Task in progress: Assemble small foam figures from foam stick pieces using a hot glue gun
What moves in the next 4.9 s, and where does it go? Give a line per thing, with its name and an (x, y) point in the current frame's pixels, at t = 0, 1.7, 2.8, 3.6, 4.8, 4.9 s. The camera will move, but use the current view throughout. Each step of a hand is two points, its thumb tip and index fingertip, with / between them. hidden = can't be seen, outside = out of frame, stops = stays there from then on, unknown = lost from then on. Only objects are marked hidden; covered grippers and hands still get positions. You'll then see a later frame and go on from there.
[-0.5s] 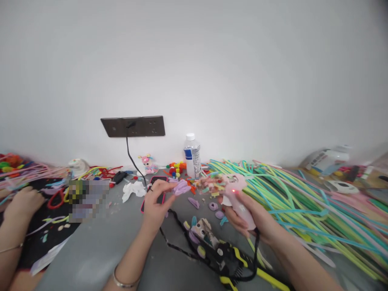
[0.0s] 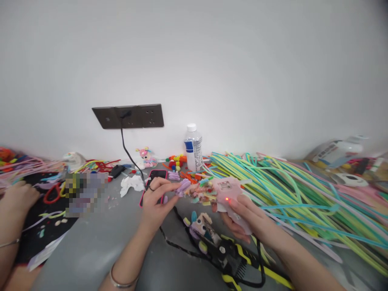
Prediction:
pink hot glue gun: (226, 192) (88, 243) (97, 246) stops
bundle of purple fuzzy sticks: (183, 187) hidden (186, 171) (187, 177) (190, 179) (190, 180)
short purple fuzzy stick: (194, 197) (194, 197) (214, 178) (210, 180) (219, 181) (219, 181)
right hand: (226, 200)/(221, 221) (100, 264)/(104, 242) (208, 182)/(209, 180) (209, 178)/(209, 186) (215, 173)/(212, 173) (215, 172)/(212, 172)

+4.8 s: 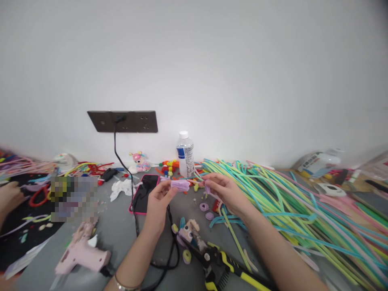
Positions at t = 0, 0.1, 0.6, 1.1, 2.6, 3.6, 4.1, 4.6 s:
bundle of purple fuzzy sticks: (180, 185) (181, 186) (190, 193) (196, 199) (191, 197) (190, 196) (192, 194) (190, 192)
short purple fuzzy stick: (207, 188) (207, 188) (204, 184) (198, 190) hidden hidden hidden hidden
left hand: (177, 187)/(174, 183) (177, 187)/(174, 183) (187, 195)/(183, 190) (192, 201)/(190, 195) (188, 199)/(185, 192) (186, 200)/(184, 193) (186, 197)/(187, 188) (186, 197)/(184, 186)
right hand: (204, 180)/(202, 179) (204, 179)/(202, 178) (207, 178)/(208, 178) (205, 188)/(207, 190) (204, 196)/(190, 195) (201, 194)/(189, 186) (197, 197)/(191, 189) (193, 197)/(190, 184)

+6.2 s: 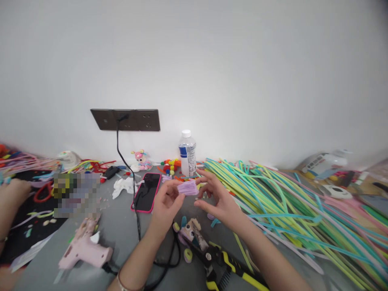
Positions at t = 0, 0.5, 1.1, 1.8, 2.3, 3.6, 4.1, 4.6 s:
bundle of purple fuzzy sticks: (188, 188) (191, 192) (192, 191) (192, 194) (191, 198) (123, 250) (174, 226) (197, 204)
left hand: (184, 193)/(182, 186) (188, 195)/(186, 189) (188, 195)/(188, 188) (192, 198)/(190, 189) (196, 204)/(190, 195) (133, 250)/(108, 221) (177, 231)/(157, 198) (155, 195)/(154, 197)
right hand: (193, 200)/(194, 173) (197, 197)/(194, 189) (197, 197)/(195, 185) (200, 200)/(195, 192) (195, 201)/(193, 196) (141, 248)/(129, 220) (175, 238)/(171, 220) (192, 214)/(189, 202)

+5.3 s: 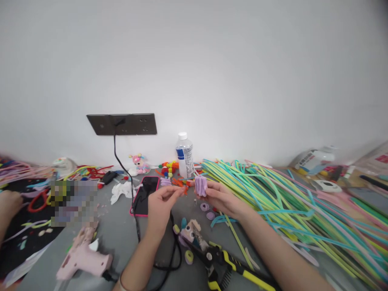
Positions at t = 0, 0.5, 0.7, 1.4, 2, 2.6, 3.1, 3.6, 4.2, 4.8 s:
pink hot glue gun: (82, 256) (82, 256) (82, 256) (82, 256) (82, 256) (82, 256) (97, 228) (108, 208) (215, 172) (207, 179)
bundle of purple fuzzy sticks: (201, 186) (201, 187) (201, 187) (191, 201) (128, 210) (132, 226) (101, 247) (88, 268) (171, 183) (189, 186)
left hand: (182, 189)/(182, 191) (179, 186)/(175, 196) (174, 184)/(176, 202) (197, 207)/(193, 194) (122, 209)/(129, 201) (132, 234)/(136, 214) (100, 250)/(93, 242) (98, 271)/(73, 245) (177, 185)/(170, 179) (193, 189)/(188, 182)
right hand: (204, 190)/(194, 186) (200, 191)/(197, 181) (199, 190)/(197, 181) (194, 206)/(190, 191) (169, 209)/(168, 193) (137, 236)/(133, 229) unknown

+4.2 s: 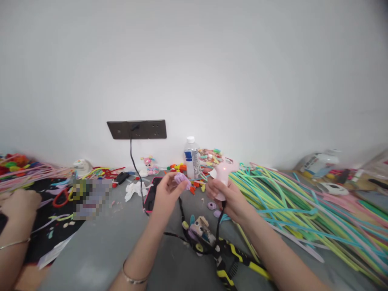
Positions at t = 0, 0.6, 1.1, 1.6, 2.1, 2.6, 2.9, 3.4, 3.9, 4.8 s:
pink hot glue gun: (222, 171) (214, 178) (212, 178) (212, 178) (226, 174) (216, 180) (216, 180) (218, 179) stops
bundle of purple fuzzy sticks: (182, 180) (198, 184) (200, 190) (200, 191) (184, 179) (185, 182) (184, 181) (181, 178) (183, 180) (184, 181)
left hand: (189, 181)/(181, 177) (202, 186)/(197, 181) (204, 199)/(201, 183) (203, 199)/(199, 187) (186, 182)/(182, 175) (187, 185)/(184, 177) (187, 184)/(184, 177) (183, 182)/(180, 175) (186, 183)/(182, 176) (186, 184)/(185, 177)
right hand: (212, 179)/(210, 182) (201, 186)/(203, 185) (206, 185)/(204, 190) (207, 185)/(207, 193) (223, 175)/(210, 184) (215, 184)/(210, 199) (215, 184)/(210, 199) (217, 183)/(214, 198) (219, 183)/(213, 195) (218, 183)/(218, 198)

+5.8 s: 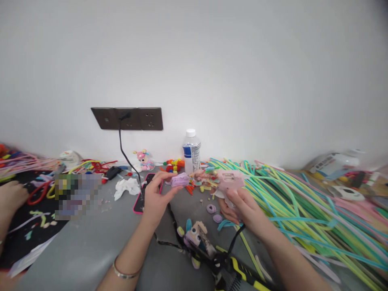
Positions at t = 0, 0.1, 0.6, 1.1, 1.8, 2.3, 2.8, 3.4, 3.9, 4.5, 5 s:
pink hot glue gun: (228, 181) (233, 179) (130, 193) (94, 245) stops
bundle of purple fuzzy sticks: (179, 180) (178, 179) (149, 200) (83, 246) (175, 167) (175, 171) (186, 179) (190, 184) stops
short purple fuzzy stick: hidden hidden hidden hidden (184, 192) (185, 201) (212, 175) (208, 177) (210, 177) (216, 168) (211, 173)
right hand: (225, 188)/(223, 205) (229, 185)/(231, 209) (133, 204)/(135, 219) (131, 229)/(129, 230) (186, 188)/(181, 189) (190, 204)/(182, 206) (215, 173)/(212, 172) (215, 174)/(213, 177) (214, 177)/(216, 176) (219, 172)/(224, 176) (218, 172)/(214, 173)

